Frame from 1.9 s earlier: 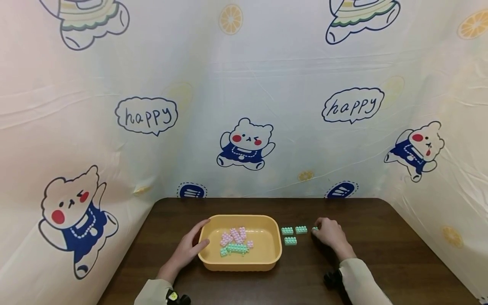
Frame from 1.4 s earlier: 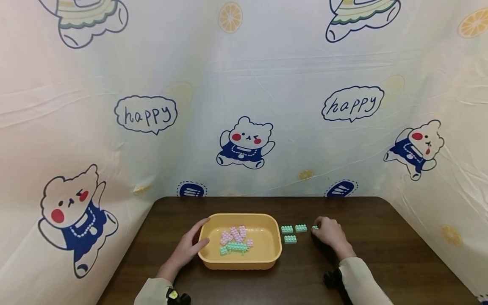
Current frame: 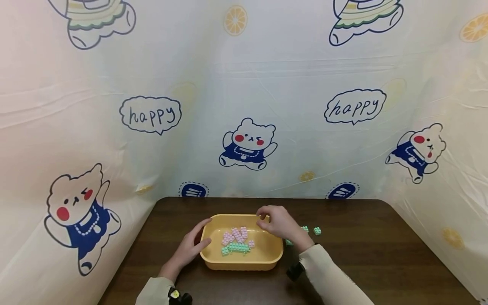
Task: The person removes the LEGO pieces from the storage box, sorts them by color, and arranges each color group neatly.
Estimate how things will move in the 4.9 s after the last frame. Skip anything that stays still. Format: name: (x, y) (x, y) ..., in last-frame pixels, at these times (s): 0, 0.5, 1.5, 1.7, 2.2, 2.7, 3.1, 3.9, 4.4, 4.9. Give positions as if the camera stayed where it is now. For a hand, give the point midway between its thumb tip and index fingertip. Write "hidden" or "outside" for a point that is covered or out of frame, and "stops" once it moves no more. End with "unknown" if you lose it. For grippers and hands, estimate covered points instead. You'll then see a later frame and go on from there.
long green brick: (239, 248) (239, 248) (237, 247) (237, 247) (238, 246) (241, 238) (249, 229) (278, 219) (293, 219) (307, 229)
right hand: (250, 221) (236, 238) (233, 249) (233, 249) (234, 247) (238, 238) (247, 229) (274, 221) (291, 220) (303, 230)

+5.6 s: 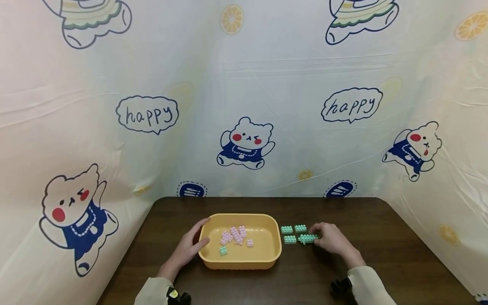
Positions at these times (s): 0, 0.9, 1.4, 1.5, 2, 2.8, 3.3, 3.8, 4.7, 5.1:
right hand: (306, 239) (307, 242) (307, 242) (307, 242) (296, 226) (242, 223) (222, 233) (214, 243) (215, 253) (215, 253)

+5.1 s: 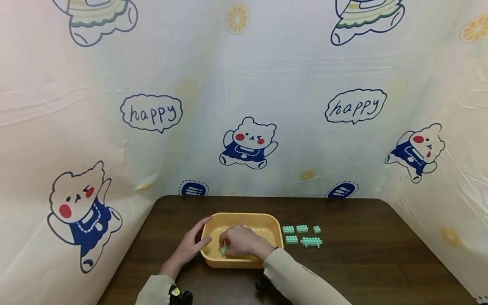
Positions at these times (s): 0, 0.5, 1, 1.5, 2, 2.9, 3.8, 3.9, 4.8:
small green square brick: (223, 250) (224, 246) (232, 237) (253, 227) (273, 221) (314, 227) (327, 238) stops
right hand: (217, 251) (217, 247) (225, 239) (246, 227) (265, 222) (308, 227) (322, 237) (322, 239) (321, 242)

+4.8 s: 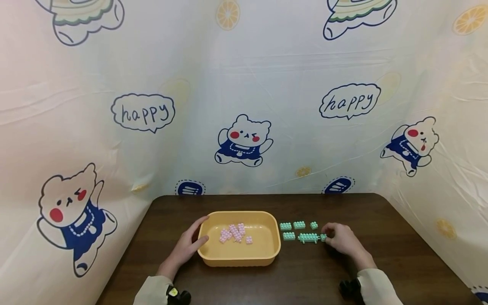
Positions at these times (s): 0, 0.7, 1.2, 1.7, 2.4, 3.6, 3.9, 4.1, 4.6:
right hand: (317, 238) (318, 238) (311, 223) (270, 212) (227, 229) (227, 234) stops

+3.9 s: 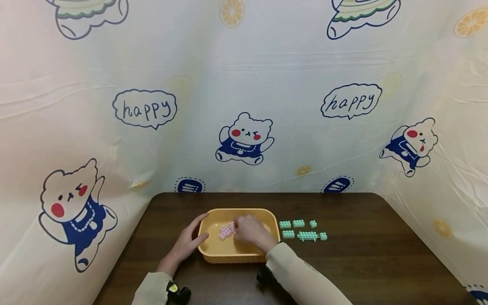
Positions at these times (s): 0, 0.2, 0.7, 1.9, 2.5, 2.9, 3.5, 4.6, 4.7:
long pink brick: (233, 228) (232, 227) (233, 227) (247, 213) (265, 208) (279, 209) (295, 225) (294, 249) (294, 250)
right hand: (231, 234) (230, 233) (230, 232) (243, 217) (263, 213) (278, 213) (294, 227) (294, 248) (294, 249)

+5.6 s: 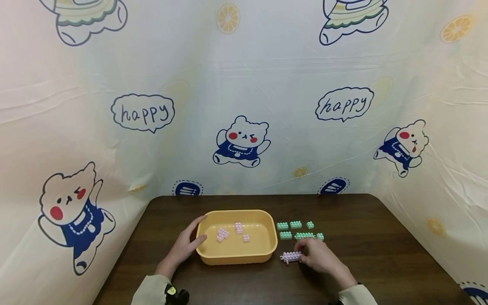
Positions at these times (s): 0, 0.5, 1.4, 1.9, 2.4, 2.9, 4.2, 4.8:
right hand: (292, 256) (292, 258) (291, 249) (261, 226) (240, 232) (239, 236) stops

